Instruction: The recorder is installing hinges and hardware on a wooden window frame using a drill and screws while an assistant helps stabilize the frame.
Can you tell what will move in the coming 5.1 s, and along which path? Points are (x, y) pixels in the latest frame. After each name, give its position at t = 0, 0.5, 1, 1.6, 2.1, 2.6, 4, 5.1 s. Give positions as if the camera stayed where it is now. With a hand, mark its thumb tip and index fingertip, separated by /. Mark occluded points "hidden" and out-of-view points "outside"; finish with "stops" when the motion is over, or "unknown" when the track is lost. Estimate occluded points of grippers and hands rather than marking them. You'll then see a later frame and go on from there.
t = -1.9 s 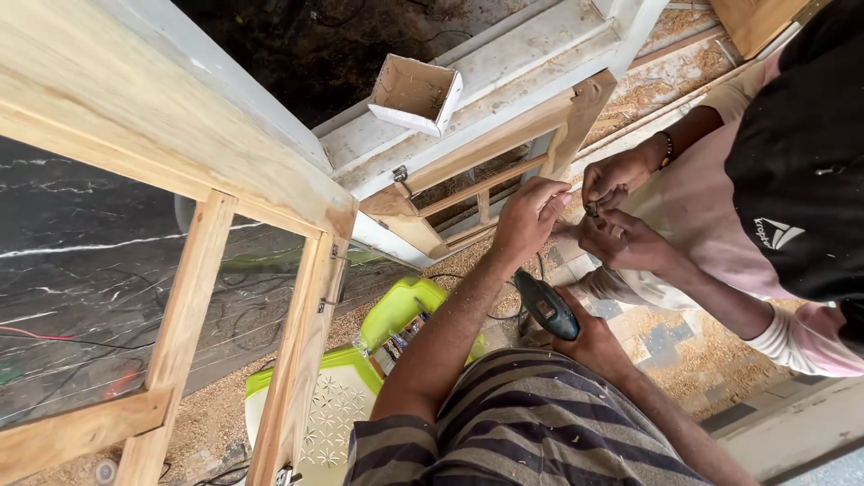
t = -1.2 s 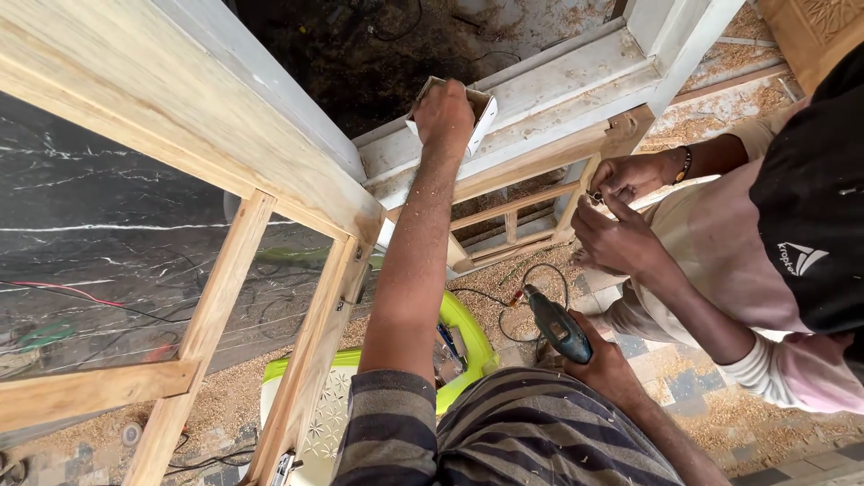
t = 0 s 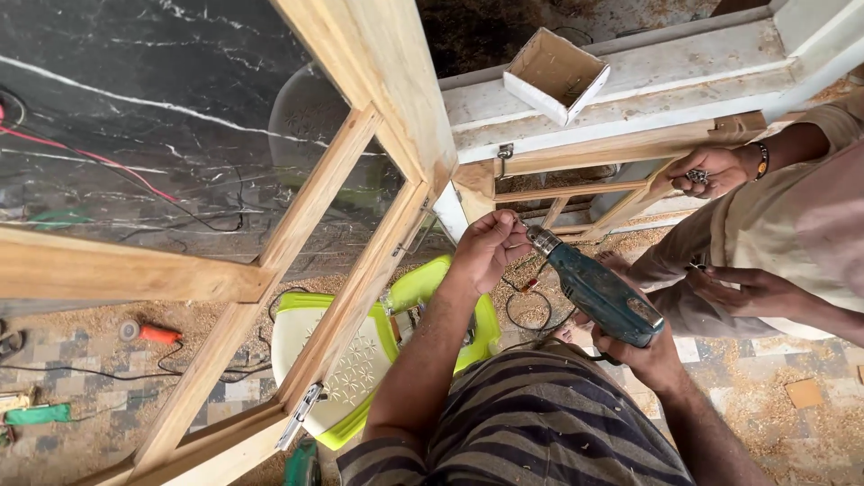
teal electric drill: (602, 292) (604, 294) (611, 288) (547, 264) (526, 288) (506, 247) (505, 236) (504, 238)
small screw: (521, 221) (529, 223) (540, 211) hidden hidden hidden hidden hidden
left hand: (505, 218)/(512, 219) (517, 217)/(525, 219) (503, 169)/(494, 160) (525, 194)/(524, 179) (555, 212)/(544, 173) (496, 199)/(488, 181) (515, 192)/(510, 189) (510, 199)/(513, 191)
right hand: (598, 343)/(603, 278) (600, 342)/(610, 274) (608, 335)/(596, 304) (536, 292)/(550, 245) (499, 285)/(521, 254) (494, 279)/(520, 241) (491, 276)/(531, 232) (495, 271)/(529, 226)

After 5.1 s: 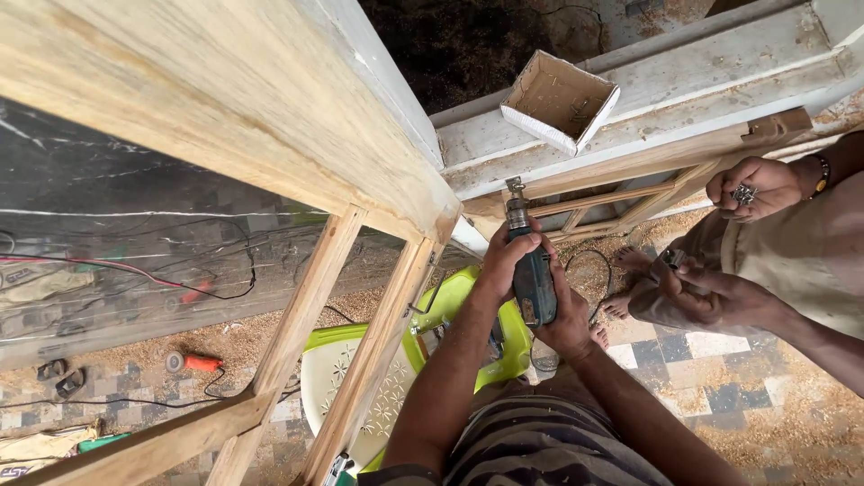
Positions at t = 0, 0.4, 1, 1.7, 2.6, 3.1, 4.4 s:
teal electric drill: (533, 277) (541, 277) (656, 364) (642, 350) (630, 316) (631, 326) (658, 289)
metal window stay hook: (514, 186) (514, 186) (527, 195) (504, 225) (490, 240) stops
left hand: (536, 241)/(538, 229) (536, 238)/(543, 220) (548, 205)/(534, 209) (498, 260)/(488, 255) (497, 337)/(498, 327) (563, 415)/(569, 413) (511, 386)/(509, 381)
right hand: (527, 306)/(558, 261) (541, 313)/(571, 259) (660, 395)/(664, 348) (654, 376)/(651, 333) (657, 327)/(622, 300) (655, 336)/(616, 316) (677, 305)/(660, 285)

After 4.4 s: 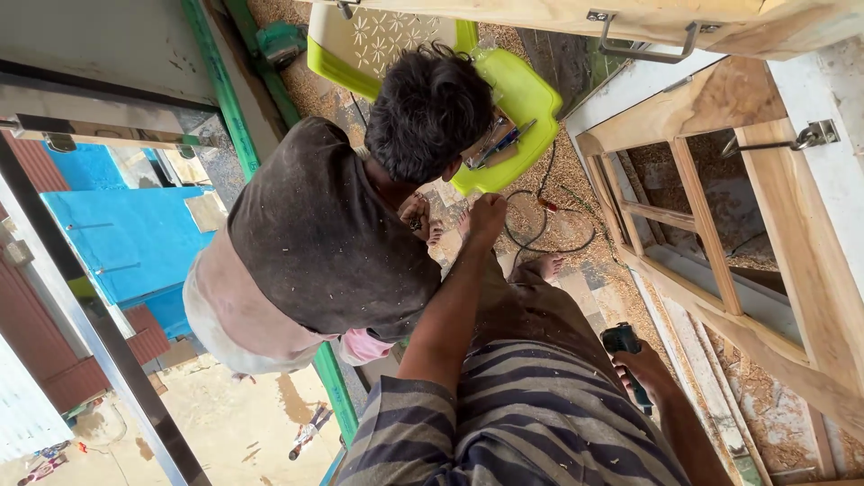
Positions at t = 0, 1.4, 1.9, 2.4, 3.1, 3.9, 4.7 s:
teal electric drill: (624, 346) hidden hidden (614, 388) (639, 384) (679, 413) (682, 417)
small metal eye plate: hidden hidden hidden (455, 146) (716, 288) hidden hidden
left hand: (503, 198)/(503, 197) (477, 153)/(468, 140) (486, 132)/(483, 138) (460, 162)/(443, 158) (716, 291)/(729, 281) outside outside

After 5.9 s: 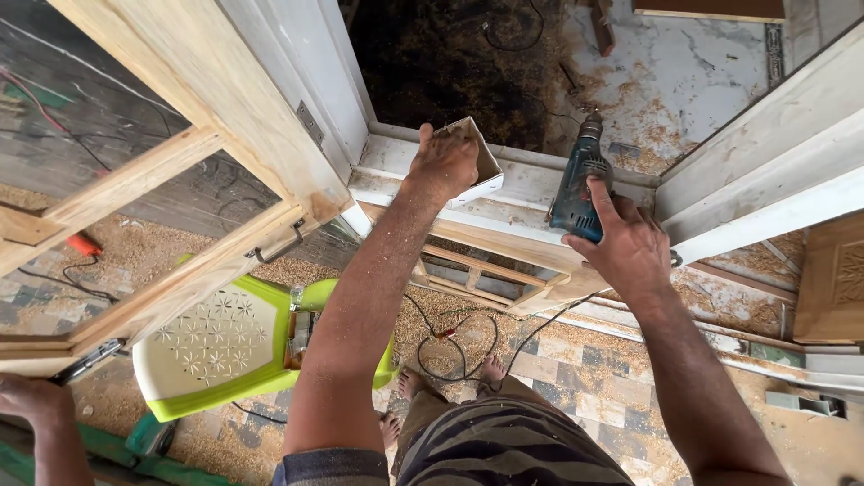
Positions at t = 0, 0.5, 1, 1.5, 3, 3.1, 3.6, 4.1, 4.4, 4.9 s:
teal electric drill: (582, 186) (583, 191) (615, 187) (615, 209) stops
wooden window shutter with glass panes: (115, 189) (115, 189) (115, 189) (115, 189) (115, 189) (115, 189) (115, 189) (111, 249) (113, 248) (125, 249)
small metal eye plate: hidden (425, 215) (422, 243) (419, 268) (378, 248) (379, 247) (361, 221) (349, 217) stops
left hand: (466, 168)/(461, 165) (445, 218)/(437, 220) (434, 234)/(439, 239) (413, 259)/(422, 258) (375, 258)/(367, 250) (375, 256)/(369, 248) (331, 237)/(280, 213) (349, 219)/(297, 201) (347, 218)/(299, 203) (347, 222)/(306, 212)
right hand: (564, 247)/(595, 177) (560, 251)/(610, 184) (574, 239)/(631, 202) (423, 277)/(418, 248) (391, 250)/(387, 237) (390, 251)/(384, 240) (375, 222)/(368, 213) (361, 222)/(354, 212) (372, 216)/(366, 205) (411, 147)/(394, 141)

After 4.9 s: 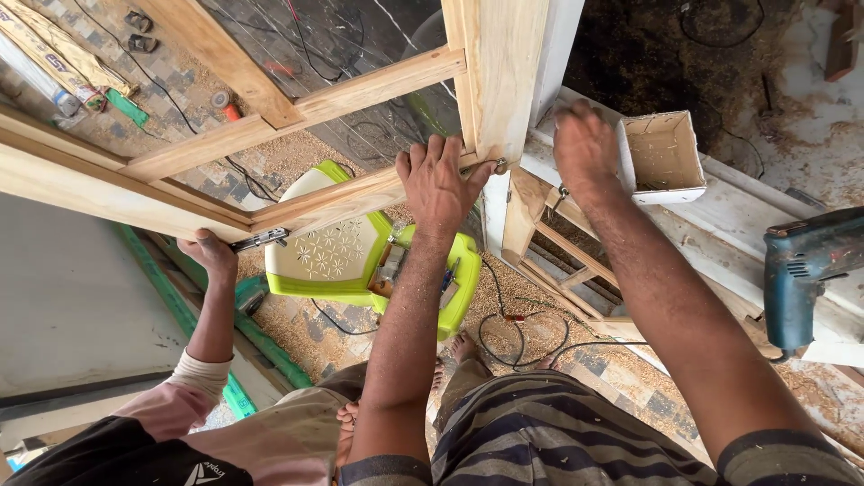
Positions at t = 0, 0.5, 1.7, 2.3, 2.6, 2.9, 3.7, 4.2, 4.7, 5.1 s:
metal window stay hook: (555, 205) hidden (508, 177) (511, 178) (513, 175) (519, 176) (535, 154) (541, 152) (551, 162) (552, 161)
right hand: (577, 121)/(560, 109) (556, 214)/(557, 202) (501, 175)/(506, 168) (510, 174)/(505, 160) (509, 172)/(504, 159) (509, 176)/(516, 160) (523, 165)/(523, 153) (505, 174)/(518, 156) (508, 168)/(500, 167) (507, 168)/(500, 164)

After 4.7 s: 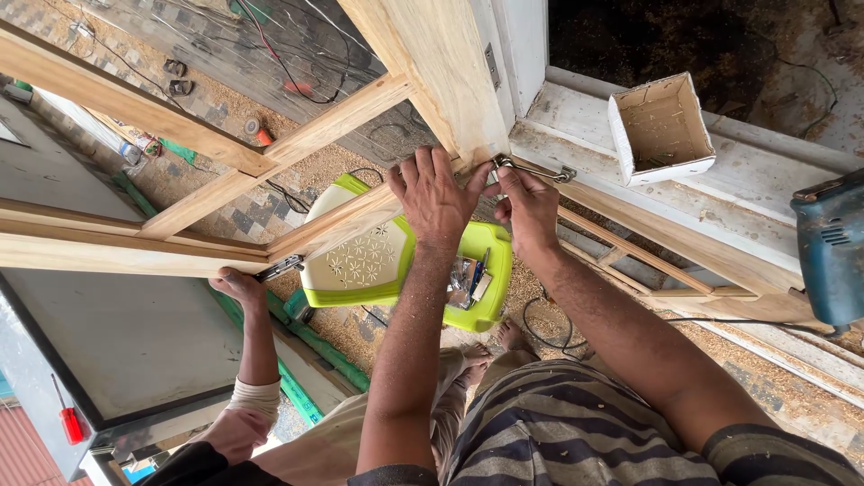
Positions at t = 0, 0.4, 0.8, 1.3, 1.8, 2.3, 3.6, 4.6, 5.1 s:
wooden window shutter with glass panes: (277, 155) (277, 156) (275, 158) (273, 156) (276, 153) (274, 148) (288, 193) (282, 186) (290, 189)
metal window stay hook: (535, 169) (537, 169) (537, 170) (518, 162) (513, 165) (512, 156) (500, 144) (506, 142) (510, 143)
small metal eye plate: (499, 162) (499, 162) (499, 164) (496, 163) (496, 163) (491, 159) (485, 140) stops
left hand: (489, 166)/(439, 158) (488, 168)/(443, 155) (487, 168)/(440, 155) (484, 167)/(436, 150) (486, 165)/(437, 151) (481, 164)/(435, 152) (479, 150)/(435, 148) stops
right hand: (502, 172)/(495, 171) (500, 173)/(494, 168) (500, 175)/(493, 172) (518, 173)/(519, 161) (511, 179)/(513, 162) (518, 168)/(521, 160) (506, 157)/(504, 143) (489, 151)/(491, 140) (493, 152)/(494, 142)

